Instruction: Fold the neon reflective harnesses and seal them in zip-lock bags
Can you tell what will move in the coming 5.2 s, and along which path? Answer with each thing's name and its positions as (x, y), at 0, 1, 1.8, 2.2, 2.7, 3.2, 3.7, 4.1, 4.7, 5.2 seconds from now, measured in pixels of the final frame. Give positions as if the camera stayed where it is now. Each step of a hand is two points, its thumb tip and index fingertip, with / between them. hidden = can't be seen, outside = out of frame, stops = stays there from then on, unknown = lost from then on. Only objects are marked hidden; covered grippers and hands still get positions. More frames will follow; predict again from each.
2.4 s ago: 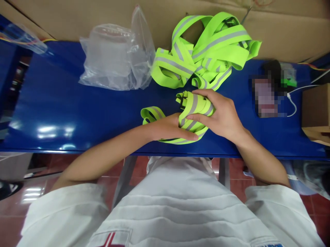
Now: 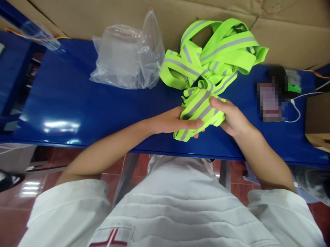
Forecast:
neon reflective harness: (200, 112) (200, 100) (203, 116) (195, 110) (190, 103) (207, 90) (206, 93) (194, 115) (193, 123) (205, 128)
clear zip-lock bag: hidden hidden hidden hidden hidden hidden (96, 58) (148, 112) (151, 107) (161, 111)
left hand: (207, 124)/(203, 128) (199, 119)/(194, 115) (203, 138)/(202, 101) (202, 127)/(191, 94) (198, 111)/(187, 90) (143, 43)/(118, 9) (80, 65)/(62, 30) (138, 113)/(148, 95) (177, 128)/(189, 93) (188, 140)/(208, 102)
right hand: (208, 98)/(195, 101) (220, 90)/(210, 87) (204, 96)/(189, 103) (203, 95)/(189, 100) (190, 115)/(191, 102) (204, 98)/(209, 89) (205, 99)/(205, 91) (198, 119)/(191, 114) (194, 125)/(188, 122) (203, 129)/(202, 132)

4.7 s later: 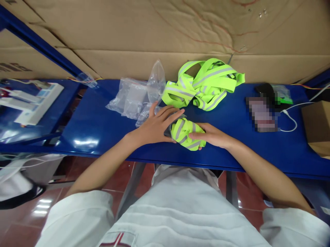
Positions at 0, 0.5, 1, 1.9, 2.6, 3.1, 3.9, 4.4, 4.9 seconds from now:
neon reflective harness: (188, 134) (199, 138) (200, 136) (197, 135) (200, 133) (195, 123) (171, 122) (185, 131) (172, 143)
clear zip-lock bag: (155, 122) (162, 125) (166, 125) (167, 123) (172, 123) (176, 119) (176, 124) (184, 131) (175, 138)
left hand: (176, 139)/(183, 110) (186, 150)/(198, 116) (191, 153)/(203, 113) (181, 149)/(191, 117) (192, 149)/(200, 119) (195, 141)/(198, 110) (196, 132)/(205, 122) (198, 144)/(201, 121) (187, 123)/(190, 125)
right hand: (187, 135)/(185, 133) (196, 138)/(197, 142) (196, 133)/(196, 135) (192, 126)/(197, 139) (195, 128)/(198, 133) (196, 126)/(195, 123) (188, 132)/(195, 133) (189, 138)/(190, 133) (193, 130)/(189, 128)

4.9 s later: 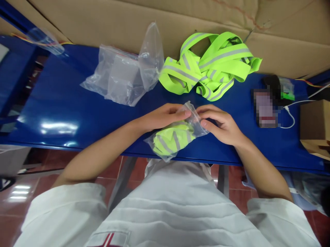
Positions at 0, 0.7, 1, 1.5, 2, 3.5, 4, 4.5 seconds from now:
neon reflective harness: (173, 138) (179, 131) (180, 130) (182, 131) (184, 135) (183, 137) (181, 132) (169, 23)
clear zip-lock bag: (176, 132) (181, 125) (182, 123) (183, 125) (185, 129) (183, 132) (183, 130) (176, 10)
clear zip-lock bag: (151, 56) (151, 56) (151, 56) (151, 56) (151, 56) (151, 56) (152, 48) (69, 25)
left hand: (194, 116)/(194, 118) (186, 101)/(187, 107) (185, 101)/(183, 108) (187, 103)/(189, 107) (191, 109)/(193, 111) (185, 103)/(187, 112) (169, 67)/(151, 37) (43, 42)/(26, 18)
right hand: (200, 124)/(193, 121) (202, 119)/(209, 121) (203, 115)/(206, 118) (202, 115)/(206, 118) (199, 117)/(202, 119) (200, 115)/(198, 117) (204, 116)/(201, 113) (202, 12)/(204, 31)

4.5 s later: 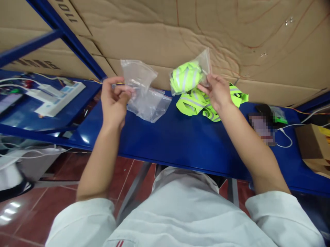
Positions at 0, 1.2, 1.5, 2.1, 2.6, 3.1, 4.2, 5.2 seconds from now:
neon reflective harness: (186, 77) (187, 93) stops
clear zip-lock bag: (191, 73) (190, 93) stops
clear zip-lock bag: (138, 81) (188, 129) (180, 133) (149, 122) (149, 119) stops
neon reflective harness: (192, 103) (192, 103) (192, 103) (192, 99) (213, 119) (209, 125) (205, 137) (207, 140)
left hand: (133, 90)/(126, 81) (172, 129)/(171, 122) (162, 123)/(161, 124) (138, 118)/(127, 107) (172, 126)/(172, 114) (208, 139)/(204, 120) (197, 113)/(209, 128) (203, 126)/(205, 121)
right hand: (205, 73)/(206, 80) (207, 132)/(205, 124) (200, 136)/(198, 129) (192, 105)/(194, 98) (223, 111)/(213, 110) (210, 131)/(205, 128) (198, 136)/(203, 121) (205, 139)/(205, 128)

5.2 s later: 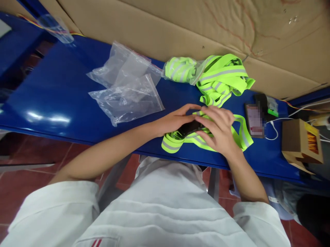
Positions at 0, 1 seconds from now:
neon reflective harness: (202, 133) (208, 137)
left hand: (199, 115)/(201, 108) (192, 123)/(200, 110)
right hand: (199, 130)/(201, 118) (210, 124)/(207, 110)

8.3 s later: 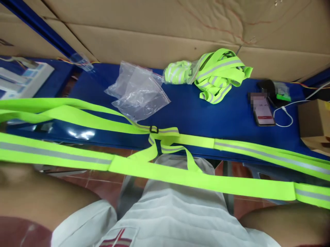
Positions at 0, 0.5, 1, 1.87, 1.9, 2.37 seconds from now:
neon reflective harness: hidden (192, 137) (191, 137) (192, 133) (193, 133) (199, 127)

